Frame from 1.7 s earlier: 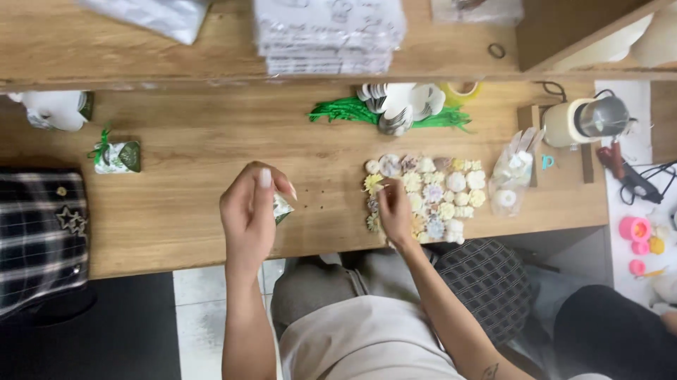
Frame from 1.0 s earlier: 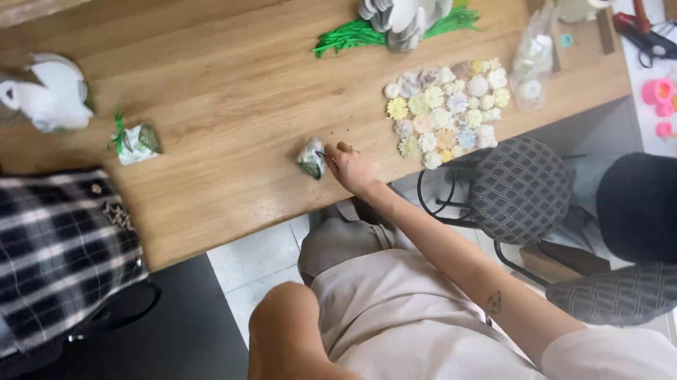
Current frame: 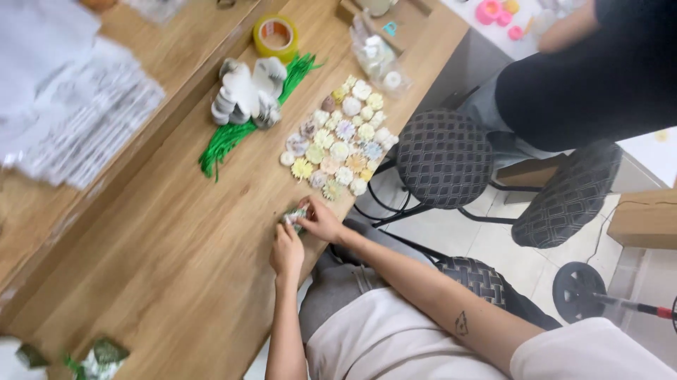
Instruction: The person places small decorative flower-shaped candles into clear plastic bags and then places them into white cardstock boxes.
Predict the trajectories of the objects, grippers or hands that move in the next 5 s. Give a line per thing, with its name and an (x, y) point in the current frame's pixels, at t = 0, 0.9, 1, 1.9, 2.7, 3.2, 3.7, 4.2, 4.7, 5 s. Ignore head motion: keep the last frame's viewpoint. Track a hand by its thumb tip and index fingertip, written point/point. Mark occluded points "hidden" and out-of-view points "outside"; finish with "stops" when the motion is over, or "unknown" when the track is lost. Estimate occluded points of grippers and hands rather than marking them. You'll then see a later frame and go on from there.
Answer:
white leaf-print cardstock box: (295, 218) (289, 221) (273, 223) (268, 226) (275, 213) (289, 208) (297, 209) (299, 218) (293, 219) (305, 218)
left hand: (289, 223)/(286, 230) (298, 220)/(296, 227) (302, 219)/(299, 223) (286, 228)/(279, 205) (265, 222)/(263, 223) (283, 219)/(280, 222) (303, 224)/(280, 208) (317, 238)/(280, 198) (312, 236)/(275, 206) (292, 231)/(263, 220)
right hand: (295, 220)/(300, 206) (296, 214)/(298, 217) (297, 212)/(297, 224) (278, 234)/(262, 221) (276, 217)/(283, 207) (284, 214)/(286, 200) (312, 192)/(311, 188) (317, 205)/(312, 192) (306, 218)/(303, 205) (311, 192)/(317, 183)

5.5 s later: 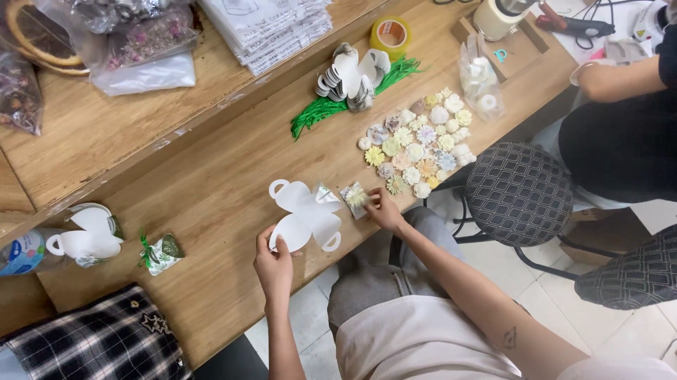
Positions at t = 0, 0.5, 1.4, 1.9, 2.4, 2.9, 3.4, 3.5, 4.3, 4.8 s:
white leaf-print cardstock box: (308, 214) (354, 209) (400, 135) (375, 90) (361, 90) (348, 89) (336, 89) stops
small printed clear plastic bag: (355, 199) (359, 196) (369, 187) (369, 187) (369, 187) (369, 187) (353, 204) (352, 213) (358, 221) (342, 213)
pale yellow flower candle: (357, 196) (360, 192) (368, 180) (368, 180) (368, 180) (360, 192) (353, 203) (352, 212) (355, 217) (343, 205)
left hand: (281, 237)/(277, 227) (324, 218)/(324, 210) (353, 114)/(339, 103) (378, 107)/(357, 87) (367, 126)/(357, 116) (367, 186)/(336, 165) (354, 223)/(340, 194) (350, 234)/(343, 199) (339, 224)/(352, 212) (326, 214)/(330, 189)
right hand: (367, 202)/(372, 193) (378, 208)/(379, 176) (424, 171)/(419, 159) (397, 88)/(398, 85) (372, 95)/(363, 86) (379, 91)/(375, 78) (362, 153)/(353, 138) (368, 165)/(358, 153) (361, 247)/(366, 236) (357, 251)/(357, 221)

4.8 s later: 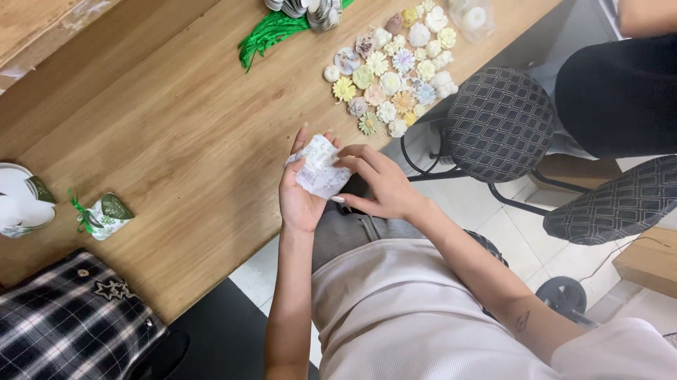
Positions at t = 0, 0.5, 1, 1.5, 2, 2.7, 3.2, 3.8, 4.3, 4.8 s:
small printed clear plastic bag: (320, 167) (339, 165) (340, 143) (342, 149) (368, 150) (391, 146) (372, 137) (388, 139) (380, 144) (386, 138)
pale yellow flower candle: (320, 156) (335, 153) (322, 145) (326, 147) hidden hidden (488, 76) (472, 87) (467, 86) (473, 83)
left hand: (303, 158)/(306, 126) (310, 151)/(325, 125) (297, 143)/(298, 120) (294, 147)/(291, 115) (335, 147)/(325, 125) (337, 139)/(341, 133) (308, 133)/(311, 128) (321, 135)/(325, 131) (319, 139)/(323, 137) (324, 134)/(328, 134)
right hand: (341, 201)/(340, 168) (350, 206)/(349, 187) (367, 178)/(369, 170) (353, 158)/(338, 154) (362, 158)/(352, 148) (368, 164)/(357, 160) (485, 86)/(489, 83) (474, 97)/(481, 72) (453, 119)/(476, 74) (457, 107)/(480, 66)

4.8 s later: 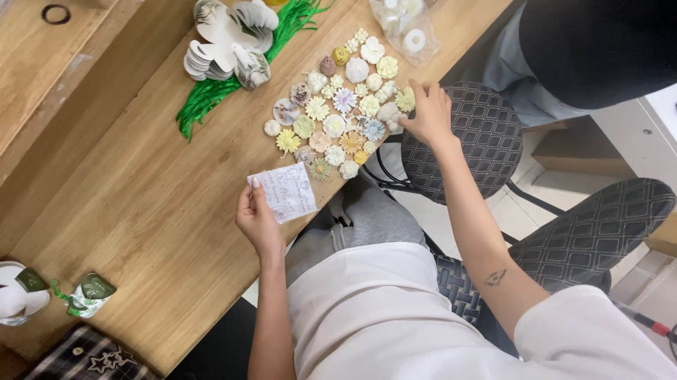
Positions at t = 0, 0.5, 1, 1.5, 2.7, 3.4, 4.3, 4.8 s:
small printed clear plastic bag: (284, 192) (273, 184) (279, 182) (290, 177) (54, 134) outside outside outside
left hand: (254, 184)/(263, 181) (244, 186)/(242, 184) (249, 184)/(255, 183) (330, 214)/(283, 170) (85, 185)/outside (133, 186)/(19, 185) (113, 192)/(29, 185) (112, 197)/(53, 223)
right hand: (397, 125)/(409, 82) (295, 180)/(292, 164) (286, 160)/(300, 172) (300, 156)/(315, 163) (32, 223)/outside outside (34, 292)/outside outside

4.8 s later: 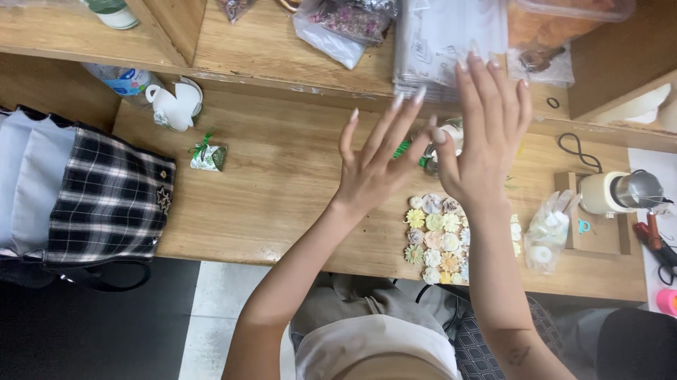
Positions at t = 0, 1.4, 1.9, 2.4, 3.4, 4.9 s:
small printed clear plastic bag: (453, 37) (431, 35) (448, 32) (448, 32) hidden hidden
green and white leaf-print box: (208, 157) (208, 157) (208, 157) (214, 160) (371, 207) (385, 248)
green ribbon tie: (200, 149) (200, 149) (200, 149) (206, 152) (391, 205) (411, 234)
left hand: (422, 141)/(429, 126) (439, 90)/(446, 71) (296, 164)/(273, 149) (232, 166)/(200, 165) (369, 230)/(367, 198) (391, 250)/(364, 224)
right hand: (437, 121)/(463, 68) (473, 61)/(468, 40) (543, 125)/(539, 120) (481, 177)/(478, 174) (392, 219)/(418, 204) (446, 233)/(421, 235)

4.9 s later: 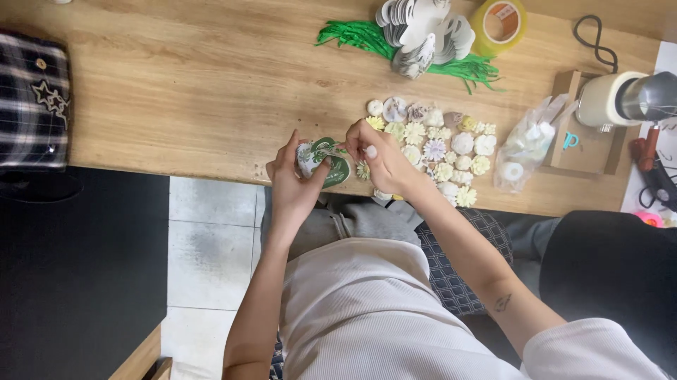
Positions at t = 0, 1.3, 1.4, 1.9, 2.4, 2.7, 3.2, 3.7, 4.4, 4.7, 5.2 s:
green and white leaf-print box: (322, 161) (248, 164) (247, 165) (252, 171) (259, 143) (263, 136) stops
green ribbon tie: (332, 150) (195, 157) (191, 159) (207, 169) (272, 137) (330, 126) (382, 135) (429, 85) hidden hidden hidden
left hand: (328, 165)/(297, 131) (259, 168)/(232, 136) (259, 168)/(231, 138) (269, 182)/(241, 145) (271, 154)/(250, 133) (271, 157)/(234, 123) (367, 115)/(360, 128) (383, 86)/(378, 90) (371, 67)/(364, 63) (349, 57)/(339, 48) (331, 94)/(321, 80)
right hand: (375, 151)/(357, 149) (284, 143)/(285, 141) (275, 151)/(278, 144) (252, 149)/(264, 149) (325, 67)/(327, 96) (374, 77)/(368, 94) (395, 104)/(391, 113) (462, 105)/(459, 110) (449, 92)/(456, 95) (465, 81)/(475, 91) (460, 88)/(460, 83)

